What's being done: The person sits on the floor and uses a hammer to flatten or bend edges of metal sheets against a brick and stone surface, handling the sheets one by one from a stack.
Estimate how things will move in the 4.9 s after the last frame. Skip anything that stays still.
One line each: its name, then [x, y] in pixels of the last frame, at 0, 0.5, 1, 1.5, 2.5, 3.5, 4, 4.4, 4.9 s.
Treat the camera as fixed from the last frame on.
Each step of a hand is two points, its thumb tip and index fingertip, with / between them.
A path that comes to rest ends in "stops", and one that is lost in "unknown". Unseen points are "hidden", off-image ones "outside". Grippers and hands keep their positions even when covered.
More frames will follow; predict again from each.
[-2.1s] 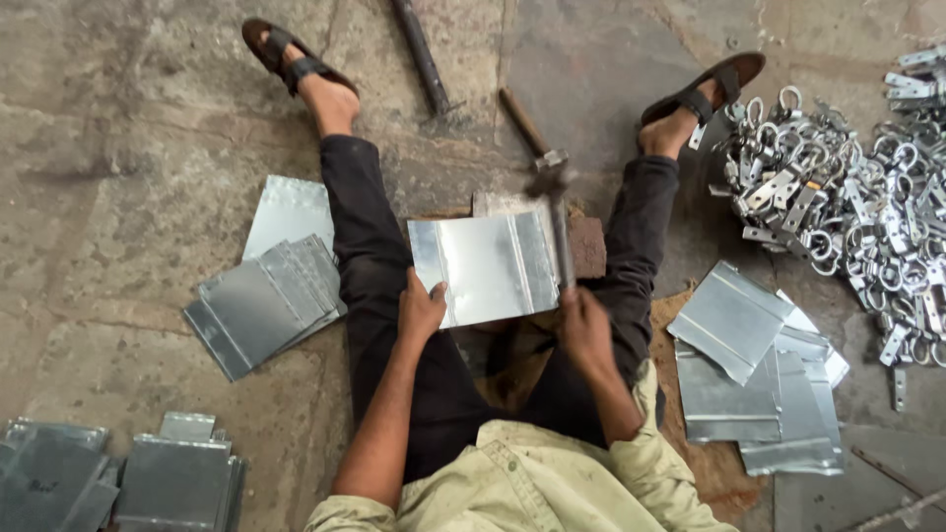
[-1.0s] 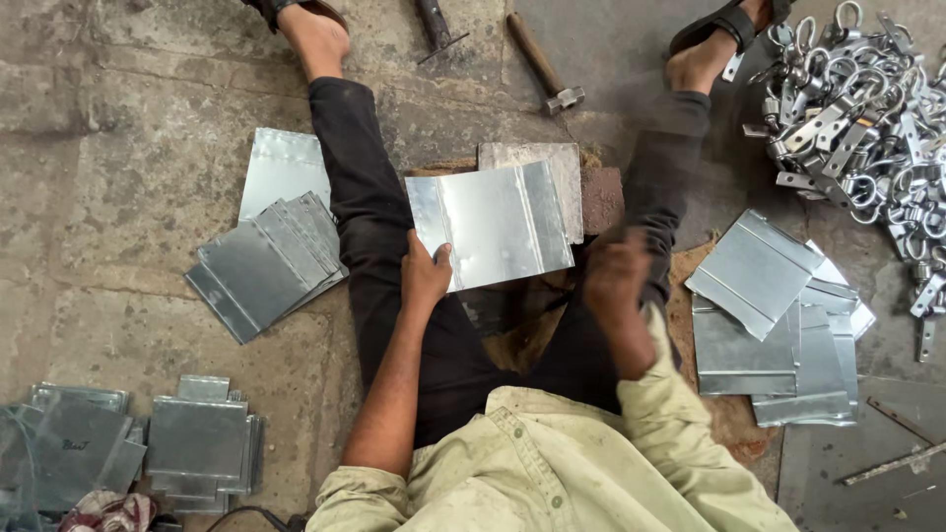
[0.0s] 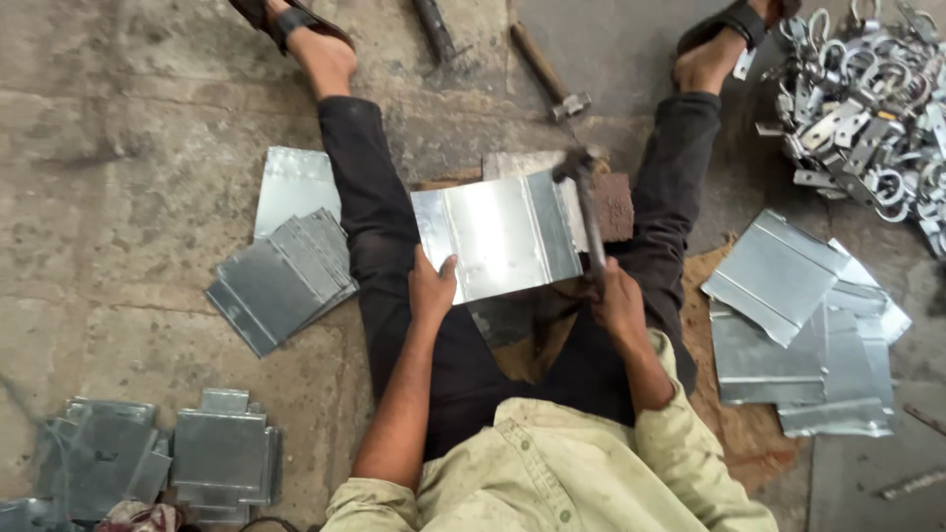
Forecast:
ball-peen hammer: [588, 211] [620, 240] [627, 237] [625, 235] [634, 254] [633, 212] [603, 244] [685, 273] [869, 266]
creased galvanized metal sheet: [495, 236] [495, 239] [531, 219] [504, 213] [517, 194] stops
left hand: [454, 255]/[429, 244] [448, 243]/[440, 238] [473, 249]/[508, 235] [479, 204]/[457, 174] [523, 167]/[512, 140] [532, 170]/[526, 139] [526, 170]/[519, 123] [525, 175]/[513, 131] [526, 178]/[514, 135]
right hand: [611, 260]/[592, 279] [608, 270]/[608, 287] [634, 264]/[615, 287] [625, 267]/[610, 287] [616, 296]/[629, 272] [631, 278]/[636, 252] [603, 285]/[608, 268] [641, 295]/[661, 269] [800, 293]/[808, 249]

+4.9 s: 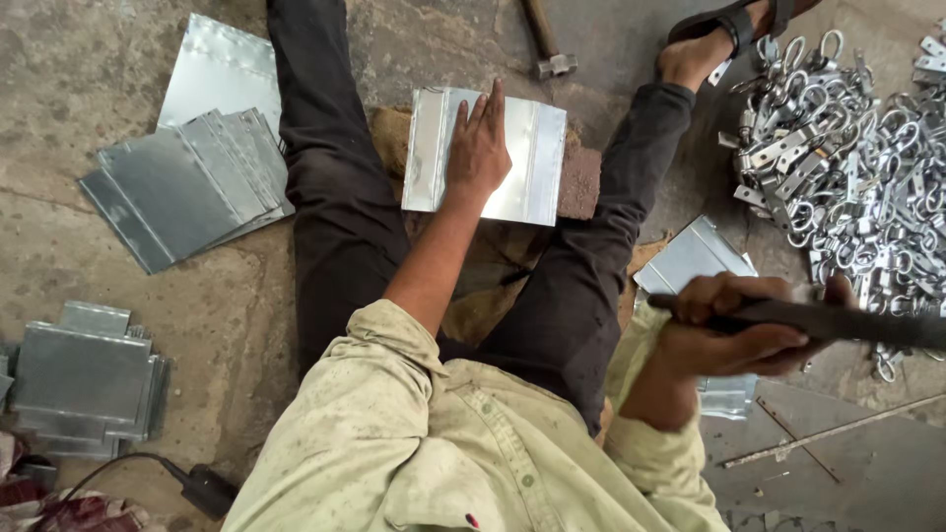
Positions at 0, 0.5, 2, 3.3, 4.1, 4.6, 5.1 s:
ball-peen hammer: [843, 322] [724, 187] [644, 191] [648, 143] [568, 175] [612, 181] [580, 179]
creased galvanized metal sheet: [485, 155] [484, 156] [490, 171] [498, 171] [496, 162] [493, 156] [492, 147]
left hand: [493, 132]/[494, 80] [490, 136]/[493, 84] [499, 155]/[504, 104] [510, 152]/[506, 106] [508, 141]/[506, 91] [506, 133]/[502, 82] [502, 126]/[501, 71]
right hand: [777, 333]/[787, 292] [693, 262]/[695, 236] [637, 234]/[652, 218] [626, 204]/[637, 181] [579, 217]/[591, 203] [588, 237]/[598, 219] [582, 224]/[592, 212]

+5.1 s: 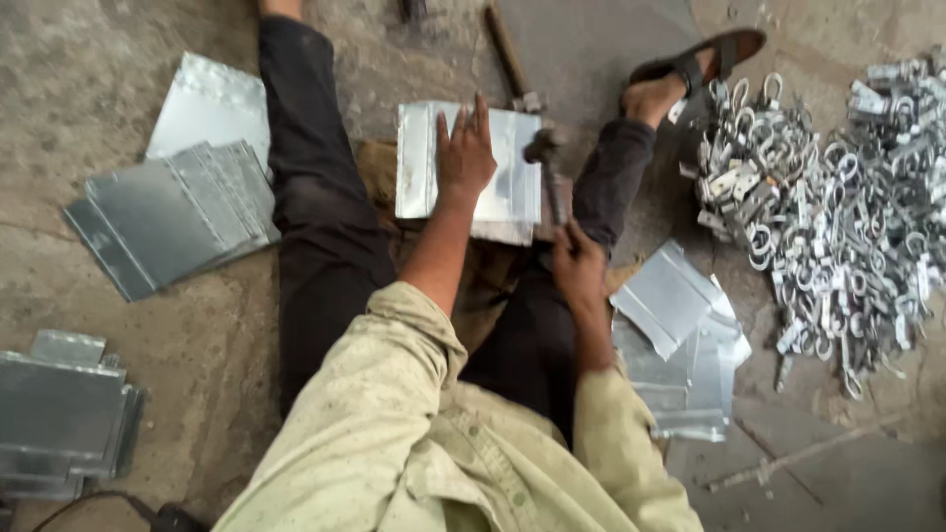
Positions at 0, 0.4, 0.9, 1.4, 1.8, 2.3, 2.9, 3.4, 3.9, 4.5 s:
ball-peen hammer: [554, 189] [556, 210] [586, 243] [566, 242] [568, 267] [570, 255] [570, 247] [560, 259] [575, 285] [583, 275]
creased galvanized metal sheet: [470, 163] [463, 166] [465, 167] [445, 160] [435, 196] [466, 192] [453, 194] [456, 182] [456, 178] [455, 169]
left hand: [479, 144]/[477, 93] [475, 147]/[470, 94] [474, 148]/[469, 93] [459, 136]/[415, 89] [390, 174]/[369, 167] [423, 216]/[400, 199] [420, 198]/[368, 190] [427, 173]/[380, 164] [426, 173]/[377, 160] [422, 165]/[375, 157]
right hand: [558, 231]/[566, 219] [557, 256]/[565, 240] [567, 288]/[581, 269] [555, 282]/[561, 272] [552, 288]/[554, 283] [551, 285]/[559, 276] [552, 296]/[562, 270] [554, 309]/[543, 319] [574, 330]/[561, 324] [548, 311]/[540, 318]

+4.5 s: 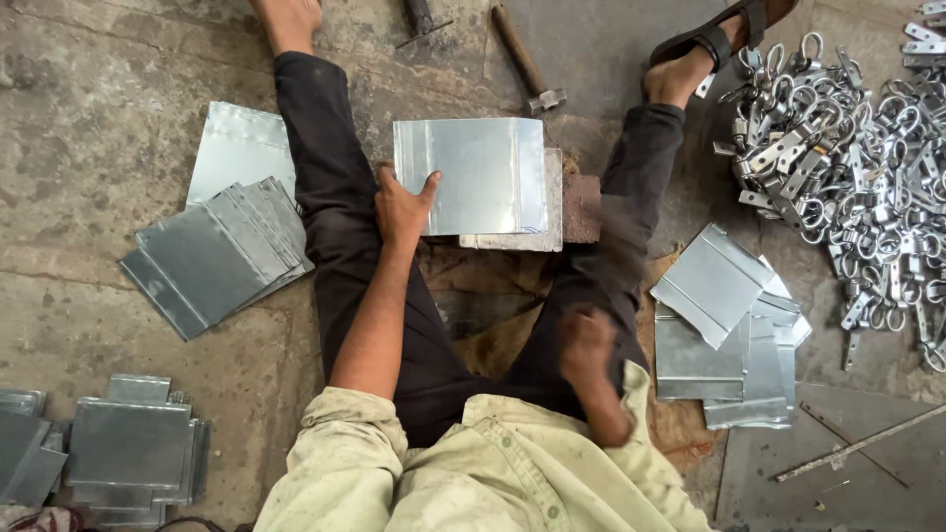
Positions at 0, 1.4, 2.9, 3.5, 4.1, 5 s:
ball-peen hammer: [606, 269] [566, 229] [727, 184] [631, 161] [591, 153] [548, 206]
creased galvanized metal sheet: [470, 177] [478, 184] [481, 190] [483, 193] [483, 176] [479, 182]
right hand: [573, 309]/[568, 316] [578, 283]/[569, 302] [674, 263]/[644, 265] [600, 216]/[584, 232] [592, 229]/[582, 248] [573, 239]/[572, 246]

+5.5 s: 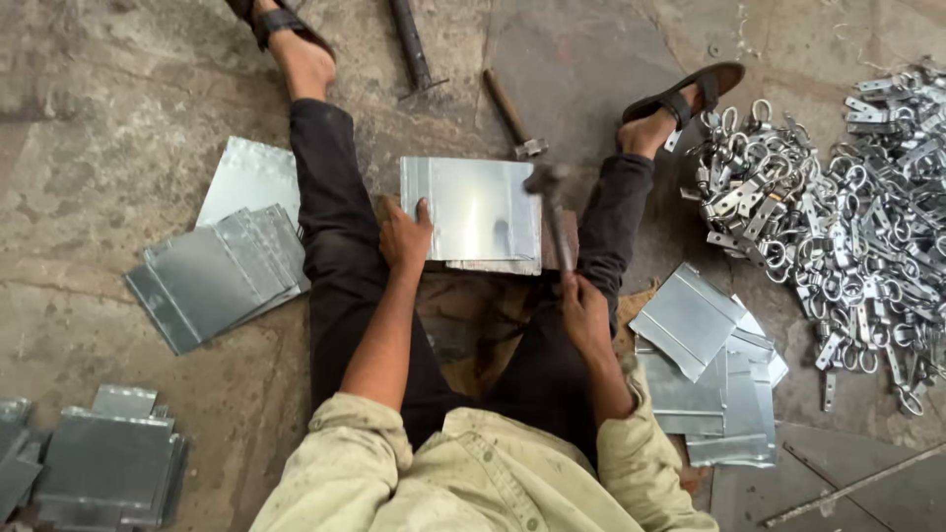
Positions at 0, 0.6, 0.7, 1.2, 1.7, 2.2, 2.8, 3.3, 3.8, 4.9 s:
ball-peen hammer: [557, 226] [538, 246] [554, 242] [538, 261] [552, 252] [497, 254] [531, 237] [527, 236] [498, 229] [542, 267]
creased galvanized metal sheet: [469, 210] [469, 186] [473, 197] [473, 187] [487, 196] [501, 192] [505, 195] [502, 217] [498, 233] [161, 246]
left hand: [424, 197]/[381, 190] [426, 185]/[393, 186] [425, 187]/[393, 189] [426, 183]/[398, 188] [431, 191]/[416, 190] [439, 192]/[430, 185] [440, 191]/[431, 181] [439, 219]/[429, 215] [425, 229]/[418, 229] [81, 315]/[73, 320]
right hand: [567, 268]/[562, 287] [549, 285]/[550, 299] [566, 291]/[560, 305] [557, 297]/[556, 303] [564, 295]/[559, 316] [519, 293]/[522, 305] [538, 292]/[537, 302] [526, 286]/[521, 293] [515, 252]/[515, 266] [530, 315]/[539, 332]

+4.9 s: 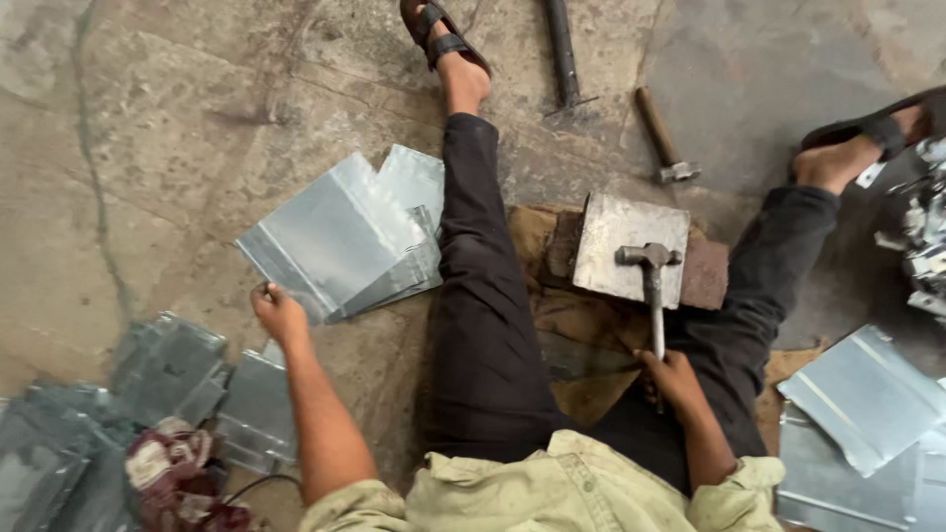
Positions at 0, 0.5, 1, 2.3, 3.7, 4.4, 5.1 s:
ball-peen hammer: [655, 300] [654, 297] [655, 298] [655, 298] [632, 305] [633, 309] [647, 303]
creased galvanized metal sheet: [330, 238] [343, 269] stops
creased galvanized metal sheet: [865, 399] [865, 399] [865, 399] [818, 338] [547, 230] [547, 232] [578, 213]
left hand: [273, 280]/[268, 283] [465, 257]/[457, 243] [579, 340]/[580, 333] [580, 336]/[579, 328] [493, 218]/[487, 213] [489, 214]/[483, 213] [519, 190]/[518, 173]
right hand: [636, 348]/[643, 368] [656, 348]/[670, 338] [797, 440]/[840, 444] [845, 350]/[856, 359] [615, 353]/[619, 348] [625, 353]/[633, 341] [649, 335]/[641, 355]

